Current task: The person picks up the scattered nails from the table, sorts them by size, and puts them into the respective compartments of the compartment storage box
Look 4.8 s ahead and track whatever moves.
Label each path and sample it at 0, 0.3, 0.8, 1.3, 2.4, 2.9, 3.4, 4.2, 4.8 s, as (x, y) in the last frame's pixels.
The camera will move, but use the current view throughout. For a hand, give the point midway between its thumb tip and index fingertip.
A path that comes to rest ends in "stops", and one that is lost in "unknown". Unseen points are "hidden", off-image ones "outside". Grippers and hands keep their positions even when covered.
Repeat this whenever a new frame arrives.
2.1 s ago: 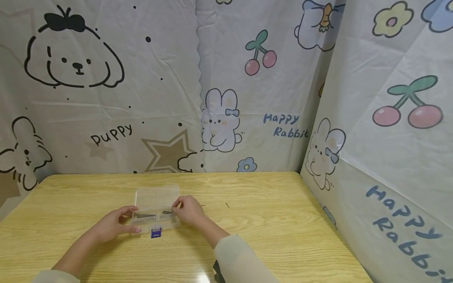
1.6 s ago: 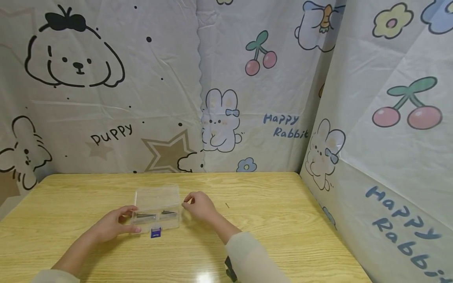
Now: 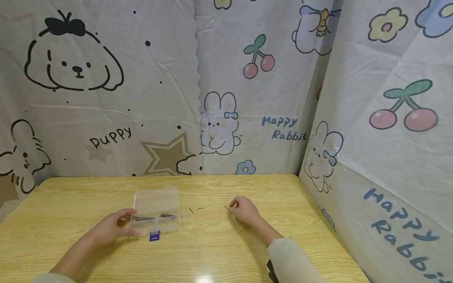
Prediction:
small dark nail: (226, 208) (226, 208) (225, 208) (224, 208) (184, 212) (173, 217) (167, 221) hidden hidden
right hand: (229, 207) (228, 208) (229, 209) (227, 209) (190, 212) (177, 219) (171, 222) (168, 221) (178, 213)

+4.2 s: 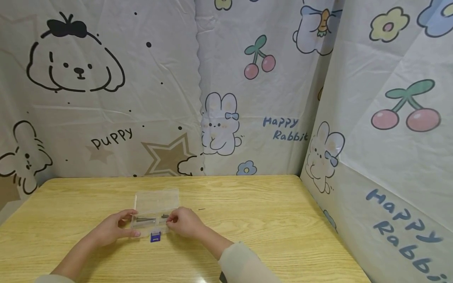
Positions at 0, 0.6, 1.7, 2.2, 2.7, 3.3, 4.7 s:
right hand: (169, 222) (179, 214) (204, 206) (205, 206) (204, 208) (207, 208) (199, 209)

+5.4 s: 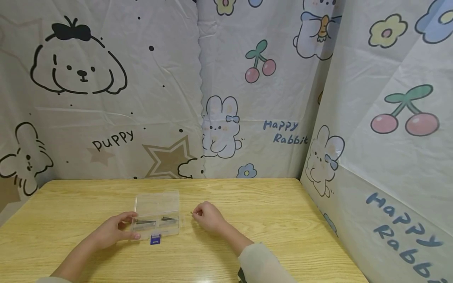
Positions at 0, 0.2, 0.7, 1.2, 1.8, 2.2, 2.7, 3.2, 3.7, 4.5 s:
small dark nail: (193, 213) (191, 215) (185, 216) (177, 219) (174, 220) (172, 222) hidden hidden hidden hidden
right hand: (194, 213) (193, 214) (188, 216) (182, 217) (177, 221) (177, 222) (177, 222) (178, 218) (189, 213) (196, 214)

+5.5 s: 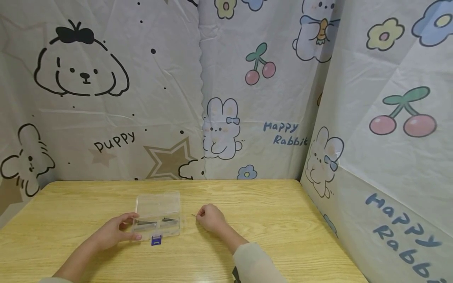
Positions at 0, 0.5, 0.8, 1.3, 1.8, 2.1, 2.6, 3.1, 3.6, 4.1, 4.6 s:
small dark nail: (195, 215) (193, 215) (193, 214) (192, 214) (187, 216) (184, 217) (179, 220) (176, 222) stops
right hand: (199, 215) (198, 215) (197, 214) (196, 214) (190, 216) (188, 217) (182, 220) (179, 222) stops

